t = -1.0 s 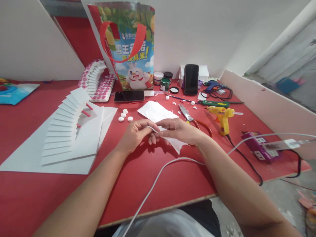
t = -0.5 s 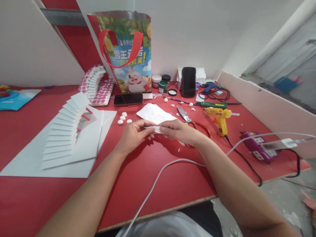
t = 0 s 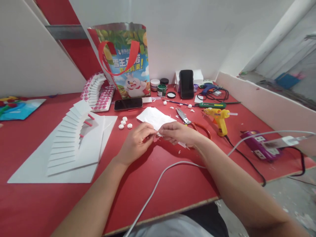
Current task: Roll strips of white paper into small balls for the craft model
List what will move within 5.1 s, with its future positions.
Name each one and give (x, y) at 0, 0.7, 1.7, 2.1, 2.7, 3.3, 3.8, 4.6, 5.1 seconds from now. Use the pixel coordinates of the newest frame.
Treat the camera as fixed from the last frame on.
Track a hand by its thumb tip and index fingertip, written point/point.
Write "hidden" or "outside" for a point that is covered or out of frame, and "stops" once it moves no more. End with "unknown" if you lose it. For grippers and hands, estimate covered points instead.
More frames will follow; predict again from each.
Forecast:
white tissue paper strip: (160, 135) (158, 132) (157, 132) (159, 132) (154, 131) (156, 131) (157, 132) (158, 133) (168, 149)
left hand: (154, 134)/(159, 135) (154, 130)/(159, 133) (157, 132)/(156, 139) (156, 135)/(154, 141) (150, 127)/(156, 141) (155, 131)/(154, 140) (154, 128)/(156, 138) (157, 129)/(156, 139) (153, 134)/(155, 141)

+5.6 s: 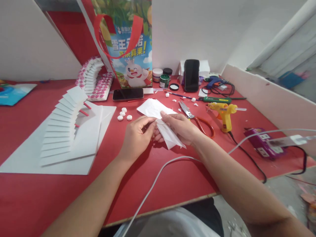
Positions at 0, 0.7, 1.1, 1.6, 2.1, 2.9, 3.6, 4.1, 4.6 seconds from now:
white tissue paper strip: (168, 134) (171, 134) (170, 135) (168, 140) (168, 143) (165, 142) (166, 140) (167, 134) (168, 133)
right hand: (157, 112)/(159, 125) (156, 120)/(159, 126) (155, 122)/(157, 127) (156, 123)/(158, 126) (159, 126)/(159, 128) (157, 122)/(158, 125) (158, 122)/(159, 125) (153, 119)/(160, 122) (155, 119)/(160, 124)

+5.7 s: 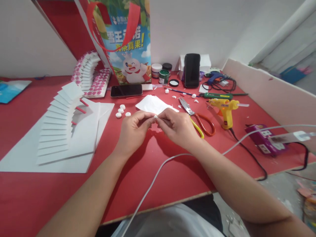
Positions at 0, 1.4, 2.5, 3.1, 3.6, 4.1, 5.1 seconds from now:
white tissue paper strip: (156, 117) (168, 137) (166, 132) (166, 127) (158, 117) (159, 120) (161, 123)
left hand: (155, 118)/(157, 117) (155, 117)/(158, 116) (152, 116)/(159, 116) (152, 115)/(159, 114) (154, 116)/(159, 112) (157, 118)/(160, 114) (154, 119)/(162, 107)
right hand: (158, 120)/(160, 123) (155, 117)/(159, 121) (161, 104)/(158, 121) (154, 115)/(155, 121) (156, 116)/(159, 122) (158, 116)/(159, 120) (156, 114)/(159, 120)

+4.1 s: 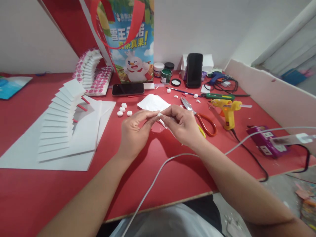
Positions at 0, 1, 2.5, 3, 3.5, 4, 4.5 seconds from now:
white tissue paper strip: (161, 120) (163, 122) (158, 118) (159, 115) (158, 117) (164, 120) (156, 115)
left hand: (160, 117)/(163, 114) (156, 119)/(165, 107) (158, 115)/(160, 116) (158, 116)/(163, 113) (158, 116)/(160, 119) (155, 114)/(157, 115) (158, 115)/(157, 114)
right hand: (161, 115)/(161, 119) (159, 114)/(161, 120) (158, 116)/(168, 128) (161, 117)/(167, 129) (158, 118)/(165, 130) (161, 110)/(159, 119) (159, 115)/(163, 127)

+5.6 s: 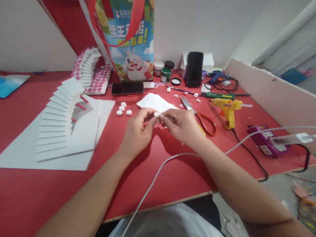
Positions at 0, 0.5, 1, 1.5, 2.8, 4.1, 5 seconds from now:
white tissue paper strip: (157, 115) (161, 119) (160, 115) (162, 117) (159, 121) (161, 122) (161, 120)
left hand: (160, 116)/(160, 115) (159, 114)/(159, 115) (157, 115)/(158, 112) (159, 116)/(160, 111) (153, 116)/(155, 113) (158, 116)/(160, 116) (160, 117)/(158, 118)
right hand: (158, 117)/(160, 123) (157, 117)/(158, 120) (157, 116)/(157, 123) (161, 117)/(161, 124) (160, 112)/(153, 122) (158, 116)/(160, 125) (152, 120)/(159, 124)

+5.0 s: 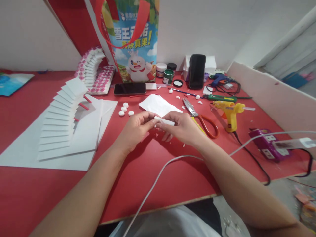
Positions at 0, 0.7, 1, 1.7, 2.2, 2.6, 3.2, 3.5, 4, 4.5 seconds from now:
white tissue paper strip: (163, 121) (162, 123) (162, 125) (156, 118) (157, 118) (158, 119) (160, 116) (159, 116) (161, 119) (158, 118)
left hand: (163, 119)/(161, 120) (160, 119)/(158, 121) (161, 120)/(159, 120) (161, 118)/(159, 119) (162, 119)/(162, 119) (163, 119)/(162, 120) (161, 118)/(163, 114) (160, 118)/(162, 112) (163, 119)/(164, 118) (162, 120)/(164, 119)
right hand: (155, 121)/(161, 126) (164, 115)/(157, 122) (161, 119)/(156, 124) (158, 120)/(162, 125) (159, 121)/(161, 125) (156, 121)/(163, 126) (161, 119)/(163, 126) (162, 118)/(162, 126) stops

